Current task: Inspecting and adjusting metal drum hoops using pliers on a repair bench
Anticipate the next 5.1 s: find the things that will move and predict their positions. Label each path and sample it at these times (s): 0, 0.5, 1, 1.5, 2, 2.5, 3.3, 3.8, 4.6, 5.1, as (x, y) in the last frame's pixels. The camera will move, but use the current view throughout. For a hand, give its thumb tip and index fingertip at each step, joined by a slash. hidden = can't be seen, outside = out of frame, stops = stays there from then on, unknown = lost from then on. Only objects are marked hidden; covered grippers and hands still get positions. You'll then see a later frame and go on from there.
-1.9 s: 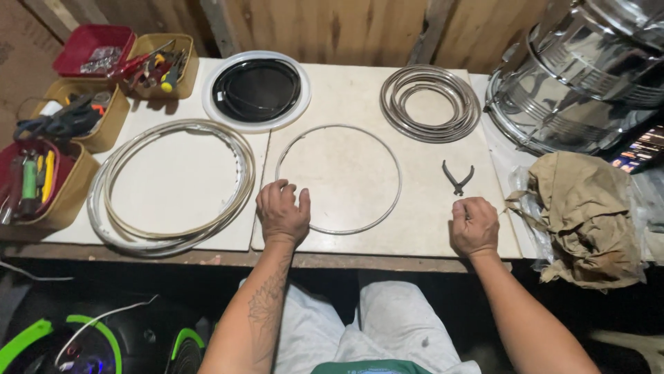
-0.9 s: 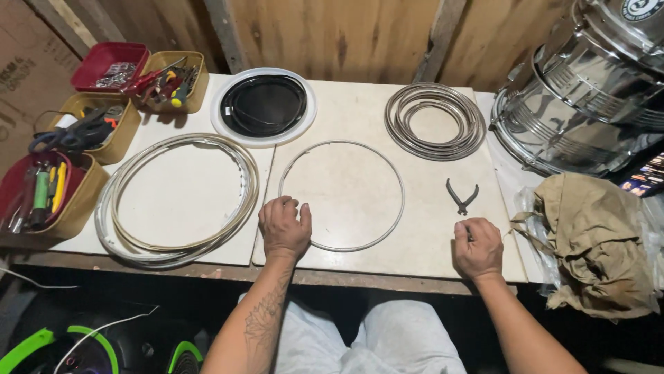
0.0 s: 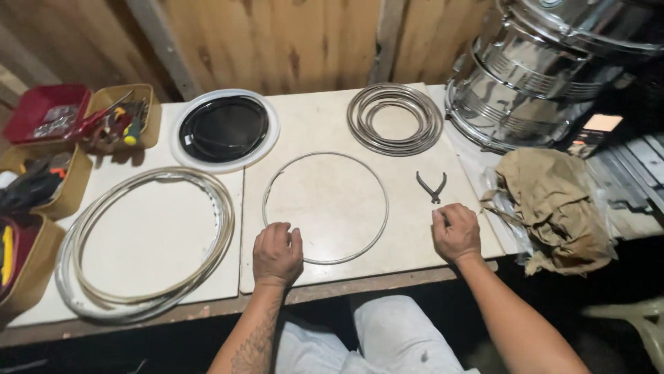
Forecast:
left hand: (296, 230)/(290, 227) (293, 232)/(289, 231) (292, 230)/(287, 229) (285, 227)/(279, 223) (278, 223)/(271, 221) (276, 223)/(268, 222) (285, 222)/(277, 223) (291, 226)/(283, 225) (291, 227)/(282, 220) (293, 230)/(286, 230)
right hand: (434, 211)/(437, 215) (429, 212)/(434, 215) (428, 212)/(433, 216) (431, 217)/(432, 219) (431, 220)/(432, 221) (433, 218)/(431, 221) (437, 215)/(436, 215) (445, 209)/(446, 209) (431, 207)/(436, 202) (420, 192)/(426, 188)

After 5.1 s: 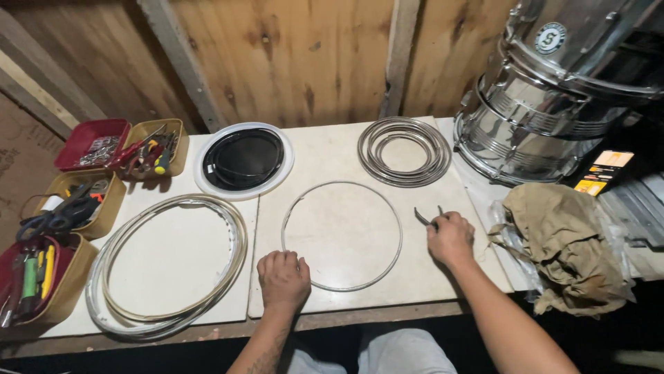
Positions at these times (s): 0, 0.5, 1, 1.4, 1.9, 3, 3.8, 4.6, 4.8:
small dark metal pliers: (431, 220) (367, 263) (311, 251) (313, 257) (314, 258) (312, 257) (290, 253) (297, 250) (291, 250)
thin silver metal hoop: (341, 236) (341, 236) (362, 245) (362, 244) (365, 246) (365, 246) (366, 245) (374, 245) (373, 246)
left hand: (302, 260)/(296, 260) (370, 284)/(365, 247) (319, 261)/(311, 240) (317, 265)/(309, 246) (318, 266)/(310, 247) (318, 261)/(306, 244) (297, 256)/(286, 244) (300, 255)/(285, 242) (284, 252)/(272, 242)
right hand: (429, 226)/(435, 222) (372, 256)/(370, 264) (394, 233)/(398, 228) (409, 233)/(411, 227) (512, 209)/(530, 192) (503, 218)/(521, 206) (417, 242)/(427, 234) (429, 239)/(429, 233) (429, 239)/(430, 233)

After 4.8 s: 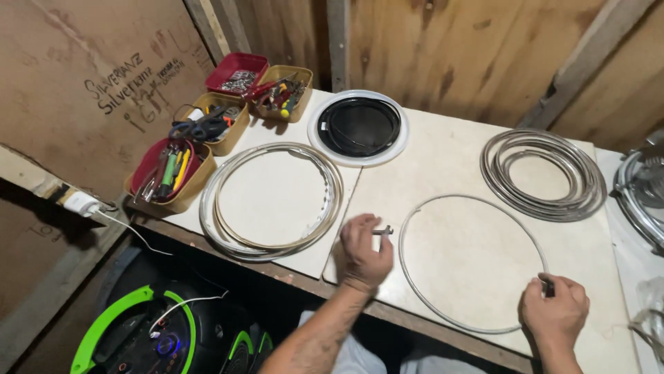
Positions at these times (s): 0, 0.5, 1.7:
left hand: (379, 232)/(372, 217) (186, 166)/(185, 160) (180, 153)/(184, 148)

